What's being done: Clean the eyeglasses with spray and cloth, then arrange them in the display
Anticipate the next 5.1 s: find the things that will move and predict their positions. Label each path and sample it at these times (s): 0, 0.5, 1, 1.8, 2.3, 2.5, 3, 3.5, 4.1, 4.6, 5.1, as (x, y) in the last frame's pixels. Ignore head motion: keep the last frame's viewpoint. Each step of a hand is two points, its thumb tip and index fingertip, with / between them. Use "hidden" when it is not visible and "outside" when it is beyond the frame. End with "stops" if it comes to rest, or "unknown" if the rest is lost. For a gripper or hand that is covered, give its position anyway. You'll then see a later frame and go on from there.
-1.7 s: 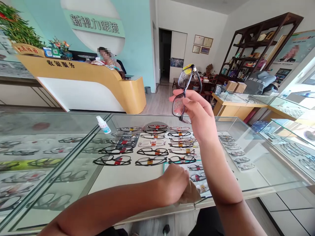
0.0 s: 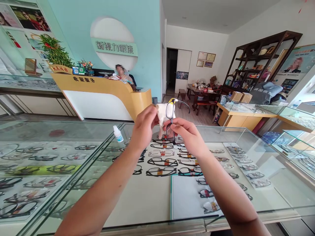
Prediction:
black eyeglasses with yellow tag: (173, 119) (171, 121) (169, 122) (173, 121) (168, 126) (174, 123) (168, 125) (163, 129) (187, 112) (180, 115) (180, 115)
beige cleaning cloth: (164, 115) (171, 116) (174, 117) (177, 115) (175, 122) (176, 119) (172, 120) (172, 124) (174, 126) (176, 131) (178, 130)
left hand: (158, 108)/(160, 117) (169, 112)/(166, 117) (172, 118)/(166, 122) (174, 119)/(170, 119) (164, 108)/(164, 124) (169, 117)/(168, 122) (162, 108)/(163, 123) (161, 107)/(161, 125) (169, 113)/(173, 121) (175, 115)/(180, 121) (181, 122)/(172, 136)
right hand: (170, 125)/(164, 128) (171, 128)/(167, 134) (170, 128)/(170, 138) (173, 124)/(171, 136) (169, 131)/(169, 142) (174, 126)/(168, 137) (168, 129)/(163, 140) (163, 132)/(159, 141) (186, 114)/(175, 117) (180, 117)/(170, 118) (180, 118)/(169, 118)

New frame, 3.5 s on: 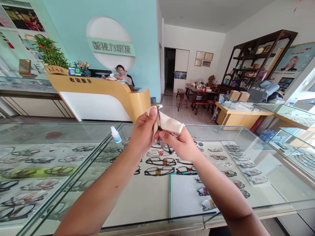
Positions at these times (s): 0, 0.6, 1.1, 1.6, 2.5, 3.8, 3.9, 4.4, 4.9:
black eyeglasses with yellow tag: (160, 128) (183, 112) (177, 114) (176, 114) (180, 114) (178, 114) (179, 114) (176, 115) (178, 113)
beige cleaning cloth: (166, 123) (169, 125) (169, 130) (170, 130) (176, 131) (174, 131) (174, 133) (171, 135) (175, 131)
left hand: (157, 107)/(158, 125) (166, 113)/(170, 121) (171, 115)/(177, 120) (177, 121)/(169, 136) (181, 130)/(181, 125) (172, 119)/(173, 126) (174, 124)/(175, 128) (173, 117)/(171, 130) (178, 130)/(179, 125)
right hand: (160, 131)/(156, 141) (182, 114)/(171, 117) (176, 117)/(167, 117) (176, 117)/(165, 117) (179, 115)/(168, 115) (177, 115)/(166, 117) (178, 114)/(168, 116) (175, 117)/(162, 120) (178, 114)/(169, 114)

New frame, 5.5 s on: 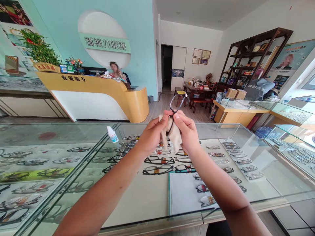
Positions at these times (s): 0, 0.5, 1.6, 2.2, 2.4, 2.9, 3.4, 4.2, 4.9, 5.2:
black eyeglasses with yellow tag: (175, 113) (175, 113) (205, 140) (196, 171) (192, 175) (186, 168) (177, 97) (170, 97) (169, 98) (171, 100)
beige cleaning cloth: (171, 133) (168, 134) (202, 190) (192, 191) stops
left hand: (171, 116)/(171, 125) (172, 117)/(171, 125) (203, 184)/(201, 181) (178, 176)/(166, 161) (186, 182)/(167, 150) (185, 171)/(174, 143) (167, 110)/(140, 80) (163, 108)/(141, 86) (161, 107)/(136, 87) (164, 110)/(141, 93)
right hand: (174, 114)/(165, 117) (174, 114)/(164, 115) (209, 139)/(197, 148) (207, 171)/(200, 185) (200, 177)/(195, 191) (195, 168)/(197, 193) (201, 109)/(206, 86) (187, 109)/(200, 94) (182, 110)/(193, 95) (180, 110)/(192, 96)

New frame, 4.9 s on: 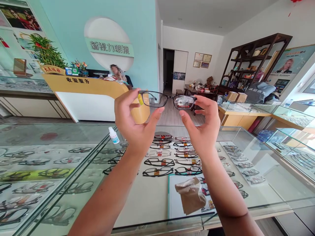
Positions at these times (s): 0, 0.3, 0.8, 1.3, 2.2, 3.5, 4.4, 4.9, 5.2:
left hand: (162, 109)/(139, 90) (166, 112)/(143, 95) (168, 112)/(146, 97) (169, 112)/(148, 96) (166, 110)/(148, 94) (168, 111)/(145, 95) (167, 112)/(145, 94) (168, 112)/(145, 95) (170, 113)/(147, 97)
right hand: (183, 112)/(194, 97) (181, 112)/(193, 99) (181, 112)/(193, 100) (181, 112)/(191, 103) (185, 112)/(194, 100) (183, 112)/(191, 101) stops

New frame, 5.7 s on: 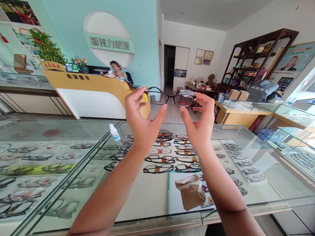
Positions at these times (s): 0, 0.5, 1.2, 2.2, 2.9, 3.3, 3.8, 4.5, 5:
black eyeglasses with yellow tag: (171, 98) (166, 98) (171, 103) (171, 104) (170, 104) (168, 103) (167, 103) (181, 108) (177, 111)
left hand: (170, 107)/(147, 91) (163, 105)/(143, 91) (167, 113)/(153, 95) (169, 114)/(155, 97) (166, 110)/(156, 100) (163, 109)/(154, 98) (167, 115)/(144, 88) (177, 114)/(165, 97) (179, 117)/(166, 96)
right hand: (183, 109)/(193, 95) (194, 104)/(194, 98) (194, 103)/(189, 104) (193, 105)/(189, 108) (193, 106)/(188, 108) (192, 106)/(187, 109) (189, 109)/(184, 104) (186, 109)/(182, 111) (181, 112)/(179, 115)

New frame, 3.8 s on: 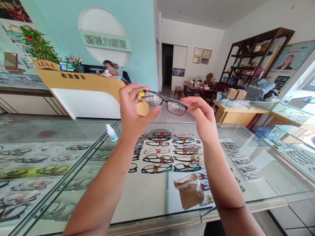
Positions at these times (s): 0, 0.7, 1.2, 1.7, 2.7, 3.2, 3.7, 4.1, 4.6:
black eyeglasses with yellow tag: (164, 102) (179, 108) (175, 110) (177, 103) (156, 114) (140, 129) (139, 133) (137, 135) (137, 135)
left hand: (165, 115)/(141, 88) (175, 114)/(163, 96) (176, 116)/(164, 95) (172, 110)/(171, 114) (154, 115)/(152, 117) (141, 129)/(138, 129) (144, 131)/(141, 130) (162, 198)/(162, 199) (153, 227)/(153, 232)
right hand: (187, 108)/(181, 103) (184, 109)/(180, 111) (179, 111)/(177, 114) (180, 107)/(178, 108) (180, 118)/(176, 114) (182, 117)/(177, 117) (180, 120)/(172, 121) (185, 135)/(174, 149) (201, 183)/(199, 180)

